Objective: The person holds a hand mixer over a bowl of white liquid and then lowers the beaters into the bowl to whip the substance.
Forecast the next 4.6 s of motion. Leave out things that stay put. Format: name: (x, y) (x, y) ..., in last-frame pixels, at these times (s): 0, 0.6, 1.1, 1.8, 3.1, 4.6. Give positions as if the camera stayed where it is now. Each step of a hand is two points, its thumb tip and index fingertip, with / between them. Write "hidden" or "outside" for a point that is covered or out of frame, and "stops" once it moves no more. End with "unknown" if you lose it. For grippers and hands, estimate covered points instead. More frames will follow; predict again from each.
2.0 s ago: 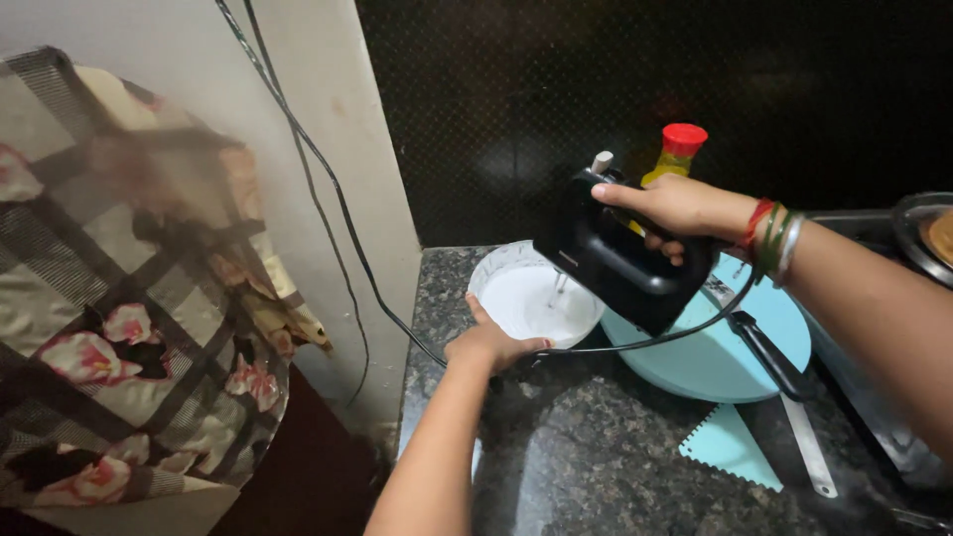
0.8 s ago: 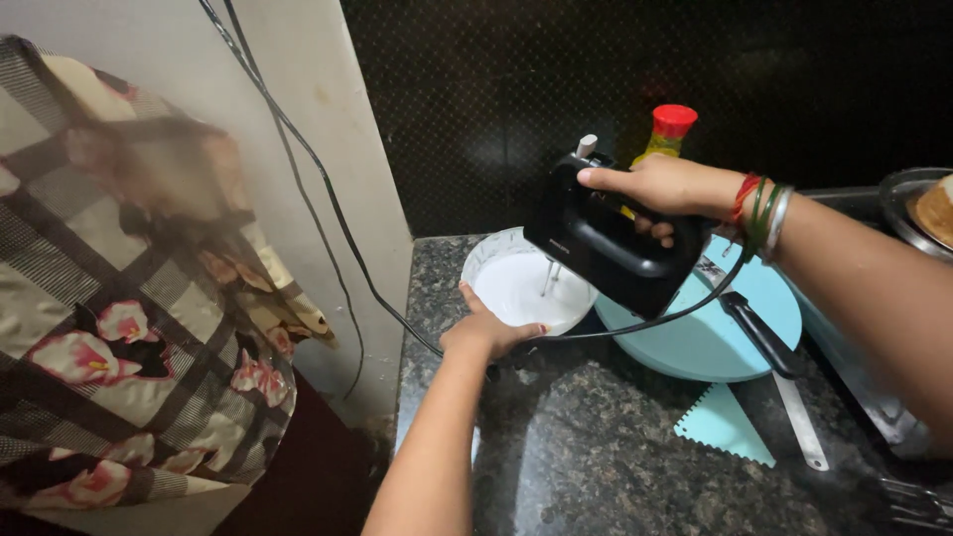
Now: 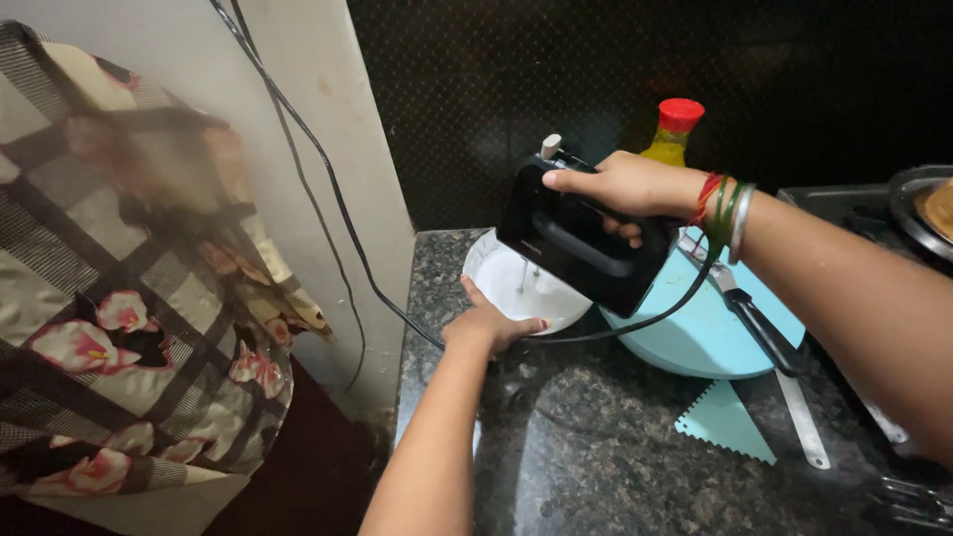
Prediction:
black electric hand mixer: (582, 238) (615, 231) (576, 228) (610, 236) (609, 237) (606, 229)
right hand: (552, 182)/(608, 220) (596, 171)/(647, 216) (544, 170)/(598, 213) (590, 177)/(642, 219) (585, 179)/(637, 219) (584, 171)/(633, 212)

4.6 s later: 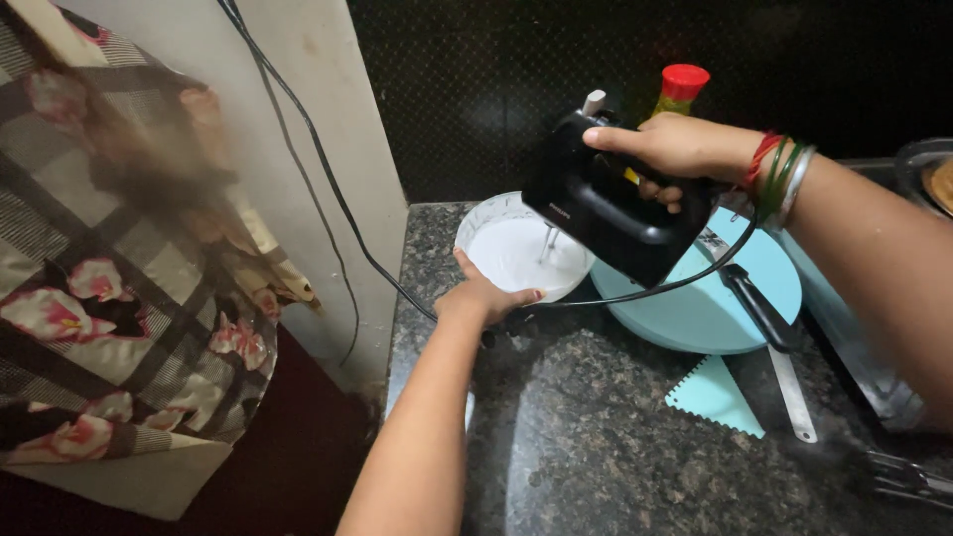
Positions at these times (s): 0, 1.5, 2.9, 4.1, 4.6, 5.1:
black electric hand mixer: (614, 203) (597, 195) (600, 190) (606, 189) (567, 191) (602, 186)
left hand: (541, 299)/(447, 249) (524, 301)/(444, 237) (522, 298)/(445, 233) stops
right hand: (592, 140)/(643, 185) (574, 131)/(624, 177) (578, 130)/(630, 172) (585, 126)/(632, 172) (539, 134)/(589, 173) (578, 127)/(633, 170)

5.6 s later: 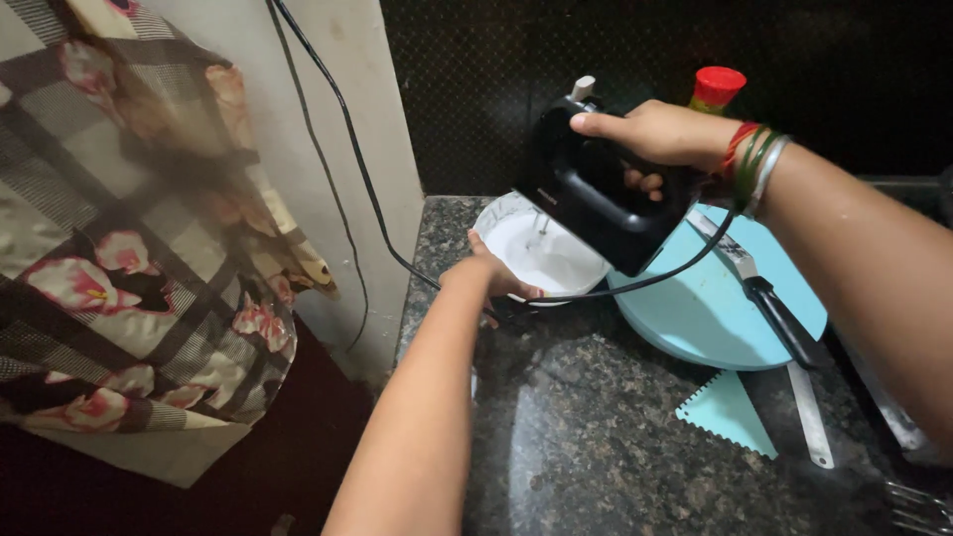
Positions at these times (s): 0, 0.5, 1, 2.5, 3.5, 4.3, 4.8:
black electric hand mixer: (603, 189) (613, 203) (631, 191) (607, 186) (628, 189) (606, 194) (597, 192)
left hand: (538, 301)/(461, 230) (540, 298)/(458, 230) (544, 299)/(461, 230) (541, 294)/(460, 230) (541, 296)/(463, 226) (541, 293)/(460, 226) (514, 290)/(479, 252)
right hand: (579, 125)/(626, 174) (588, 144)/(643, 187) (614, 122)/(653, 173) (589, 120)/(631, 170) (612, 122)/(650, 171) (588, 129)/(630, 174) (574, 117)/(588, 151)

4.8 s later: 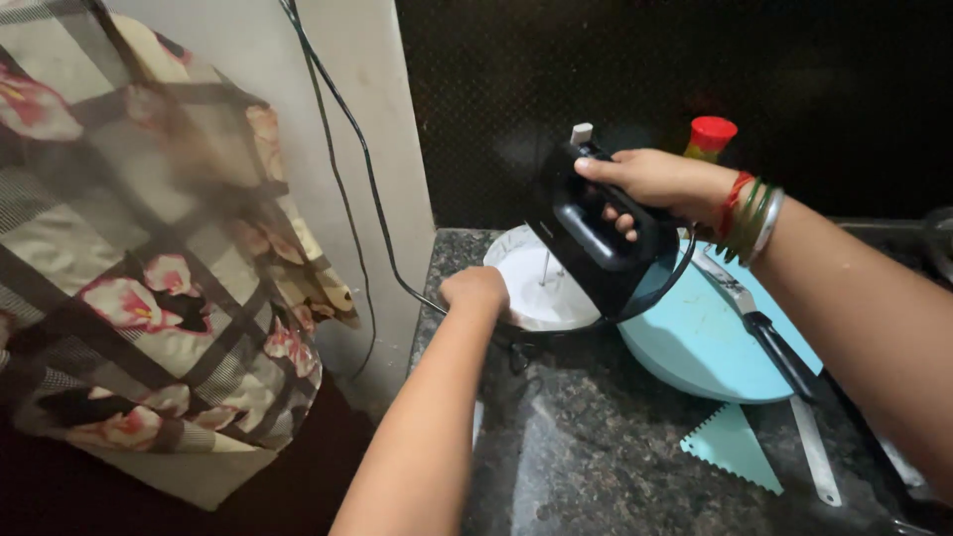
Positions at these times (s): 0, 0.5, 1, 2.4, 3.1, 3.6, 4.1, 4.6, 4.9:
black electric hand mixer: (603, 232) (607, 234) (602, 234) (541, 245) (529, 238) (556, 217) (536, 248) (536, 225) (562, 232)
left hand: (522, 324)/(488, 285) (563, 184)/(554, 187) (616, 187)/(561, 154) (541, 191)/(567, 182) (526, 185)/(556, 176) (562, 158)/(587, 149) (529, 192)/(560, 184) (530, 171)/(557, 160) (564, 179)/(590, 169)
right hand: (581, 163)/(595, 194) (583, 153)/(591, 194) (601, 127)/(582, 178) (660, 258)/(639, 256) (659, 261)/(636, 266) stops

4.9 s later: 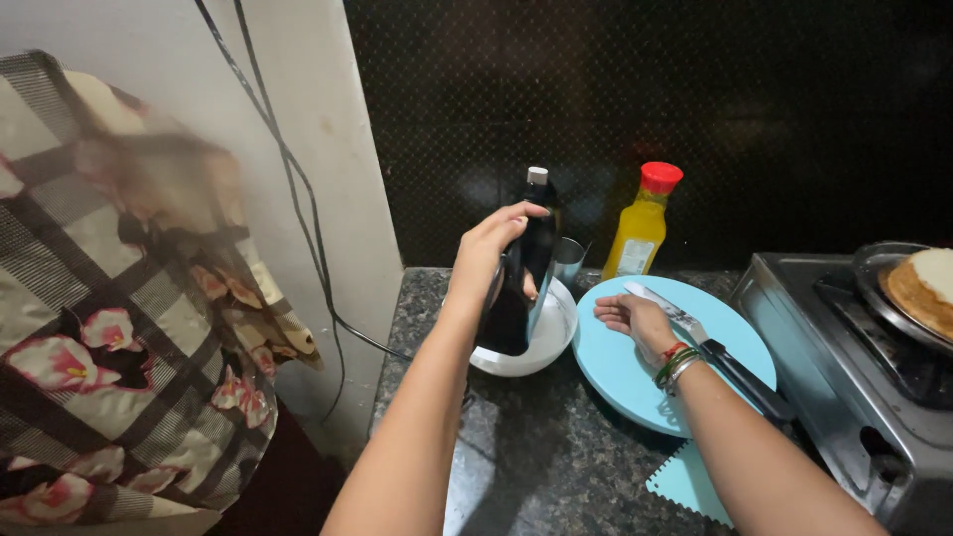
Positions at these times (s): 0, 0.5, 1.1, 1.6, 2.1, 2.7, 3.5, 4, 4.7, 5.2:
black electric hand mixer: (518, 272) (486, 287) (513, 269) (491, 295) (490, 272) (503, 288) (505, 259) (519, 287) (490, 275) (546, 275)
left hand: (517, 224)/(541, 214) (473, 238)/(500, 226) (516, 216)/(541, 207) (485, 251)/(511, 238) (483, 220)/(507, 209) (500, 239)/(525, 227) (506, 206)/(529, 197) (516, 239)/(543, 228) (484, 222)/(508, 207) (571, 243)/(522, 225)
right hand: (621, 295)/(598, 302) (621, 297)/(598, 305) (619, 296)/(597, 305) (619, 295)/(596, 305) (621, 296)/(599, 305) (621, 296)/(598, 306) (621, 296)/(598, 306) (622, 296)/(598, 305) (606, 232)/(584, 248) (539, 217)/(534, 240)

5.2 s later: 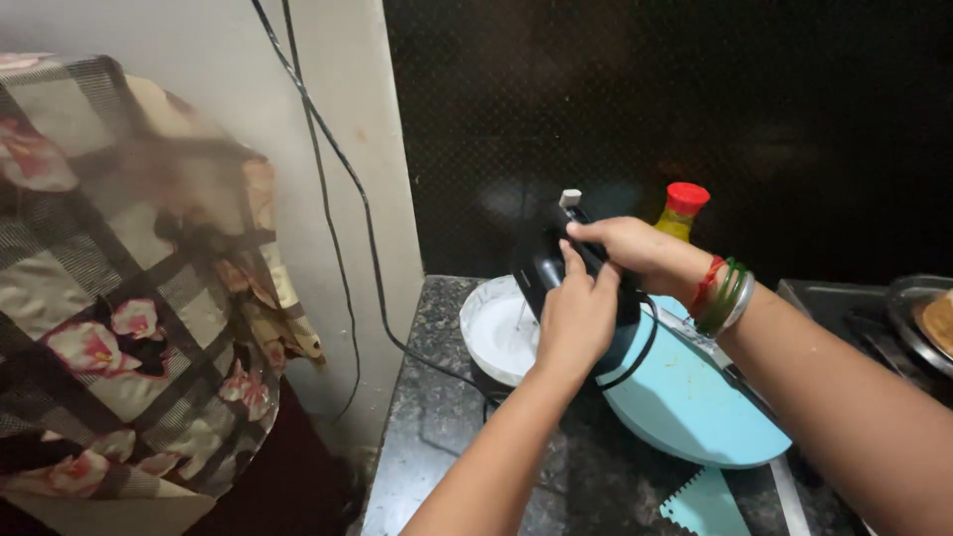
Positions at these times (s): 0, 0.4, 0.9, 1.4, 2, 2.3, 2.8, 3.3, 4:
black electric hand mixer: (578, 286) (581, 294) (567, 289) (589, 290) (556, 283) (563, 294) (595, 282) (563, 273) (594, 284)
left hand: (607, 255)/(557, 235) (474, 331)/(443, 290) (509, 388)/(450, 313) (512, 381)/(447, 311) (508, 378)/(454, 312) (511, 379)/(454, 311) (511, 377)/(452, 307) (507, 376)/(452, 308) (502, 372)/(453, 306)
right hand: (573, 228)/(567, 251) (562, 266)/(585, 268) (555, 258)/(578, 265) (584, 262)/(608, 272) (547, 254)/(566, 258) (557, 266)/(575, 268) (591, 255)/(608, 261) (556, 245)/(571, 251) (591, 254)/(605, 256)

